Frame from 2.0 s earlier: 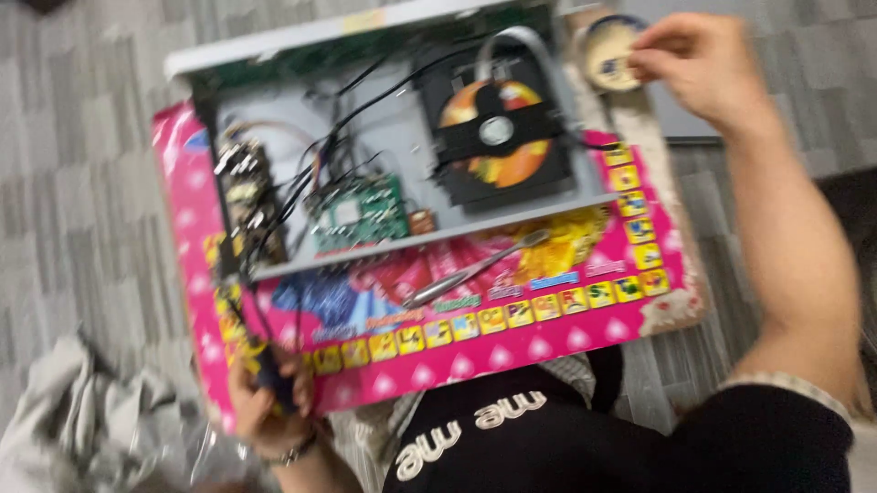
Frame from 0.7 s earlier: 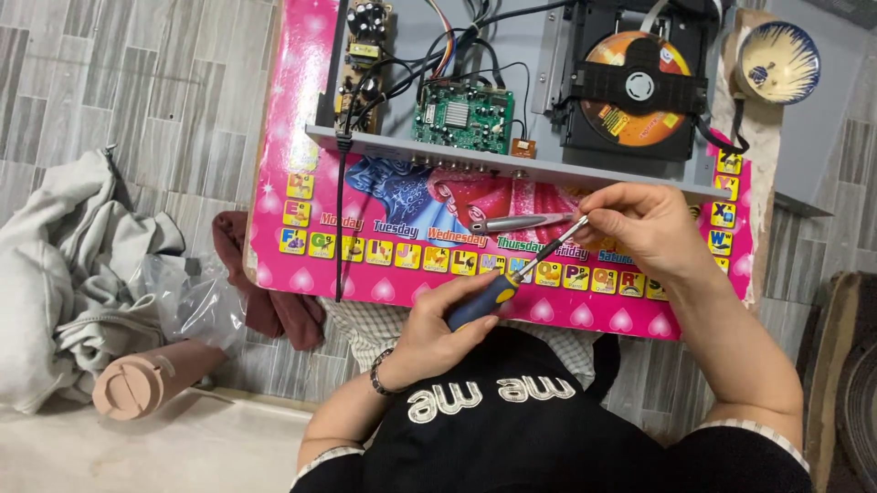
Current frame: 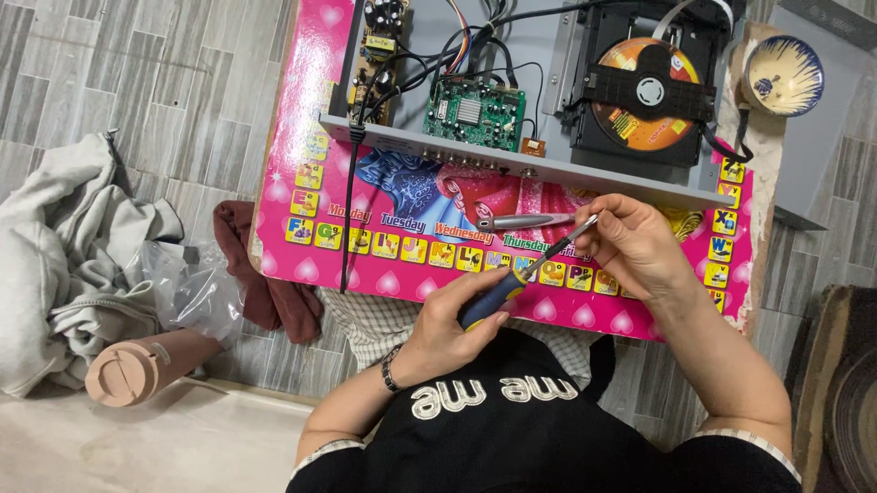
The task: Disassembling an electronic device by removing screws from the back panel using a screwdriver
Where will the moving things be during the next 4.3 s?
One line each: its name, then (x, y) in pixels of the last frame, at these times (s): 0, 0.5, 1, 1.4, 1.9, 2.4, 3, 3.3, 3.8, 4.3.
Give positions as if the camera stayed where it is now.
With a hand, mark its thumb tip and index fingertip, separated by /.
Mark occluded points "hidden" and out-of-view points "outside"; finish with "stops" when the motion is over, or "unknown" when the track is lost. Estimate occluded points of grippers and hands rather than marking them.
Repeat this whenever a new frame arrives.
blue and yellow screwdriver: (521, 275) (519, 274) (486, 258) (495, 265) (463, 274) (440, 260) (449, 262) (457, 260) stops
small metal screw: (595, 218) (582, 217) (565, 197) (566, 194) (508, 200) (472, 172) (486, 177) stops
left hand: (510, 317)/(511, 269) (496, 317)/(501, 272) (471, 301)/(475, 261) (478, 306)/(487, 263) (444, 309)/(453, 273) (424, 296)/(433, 262) (433, 297)/(442, 261) (440, 295)/(449, 261) (439, 295)/(447, 263) (443, 293)/(453, 259)
right hand: (601, 213)/(592, 208) (590, 215)/(579, 209) (578, 201)/(558, 188) (576, 202)/(553, 186) (589, 180)/(572, 144) (526, 162)/(523, 140) (522, 157)/(525, 148) stops

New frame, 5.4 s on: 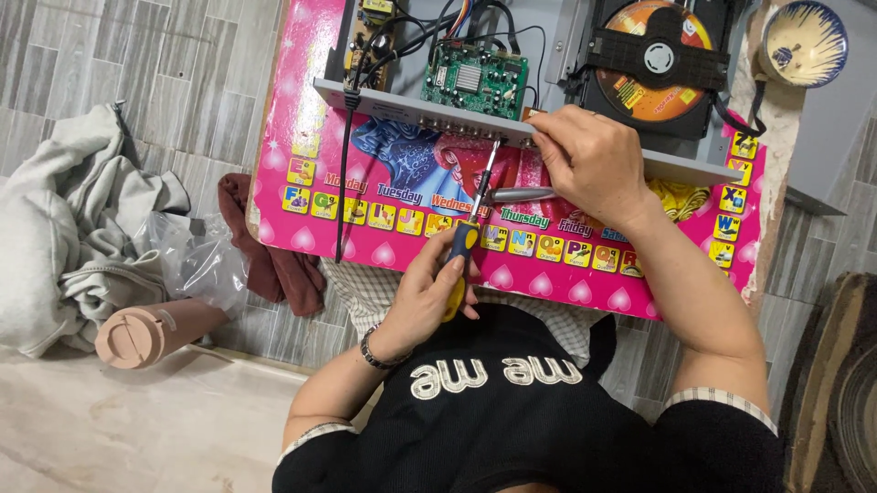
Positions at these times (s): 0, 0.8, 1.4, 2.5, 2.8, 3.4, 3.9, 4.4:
left hand: (455, 258)/(466, 227) (456, 259)/(466, 228) (439, 266)/(449, 242) (454, 288)/(462, 268) (447, 280)/(466, 267) (468, 295)/(462, 279) (452, 275)/(467, 250) (471, 269)/(456, 229)
right hand: (536, 132)/(530, 125) (541, 133)/(537, 113) (463, 238)/(469, 240) (472, 242)/(458, 205) (474, 237)/(460, 201) (474, 238)/(460, 200) (523, 164)/(519, 162) (532, 135)/(524, 125)

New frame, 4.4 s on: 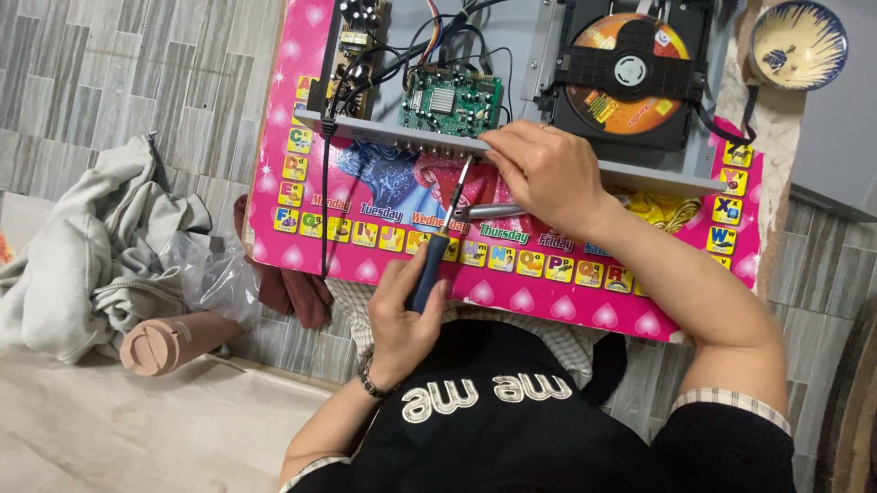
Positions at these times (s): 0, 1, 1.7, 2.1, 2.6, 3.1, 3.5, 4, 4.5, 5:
blue and yellow screwdriver: (440, 238) (453, 239) (462, 245) (465, 244) (463, 247) (450, 241) (445, 237) (447, 239) (450, 242) (445, 238)
left hand: (446, 282)/(429, 244) (460, 278)/(437, 224) (442, 289)/(459, 280) (444, 290)/(464, 279) (439, 286)/(461, 276) (437, 274)/(437, 238) (450, 285)/(428, 237) (447, 264)/(435, 228) (425, 266)/(447, 258) (445, 271)/(436, 247)
right hand: (490, 151)/(485, 142) (474, 192)/(460, 182) (455, 258)/(442, 250) (453, 259)/(451, 252) (470, 244)/(444, 247) (512, 156)/(487, 141) (513, 155)/(488, 142) (502, 162)/(473, 152) (450, 229)/(439, 220) (508, 168)/(473, 135)

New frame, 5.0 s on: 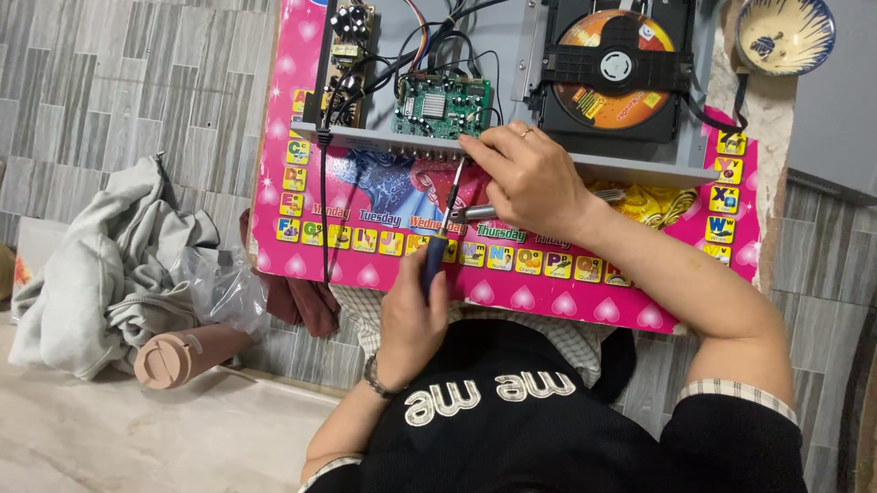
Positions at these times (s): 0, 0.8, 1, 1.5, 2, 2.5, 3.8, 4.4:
left hand: (440, 272)/(431, 249) (414, 268)/(431, 254) (437, 271)/(425, 244) (441, 282)/(422, 246) (421, 269)/(435, 260) (425, 283)/(427, 252) (452, 282)/(429, 242) (451, 272)/(430, 240)
right hand: (496, 167)/(459, 137) (470, 158)/(470, 135) (476, 149)/(479, 143) (440, 238)/(426, 226) (482, 152)/(475, 136) (481, 158)/(478, 145) (487, 155)/(484, 146) (490, 156)/(487, 147)

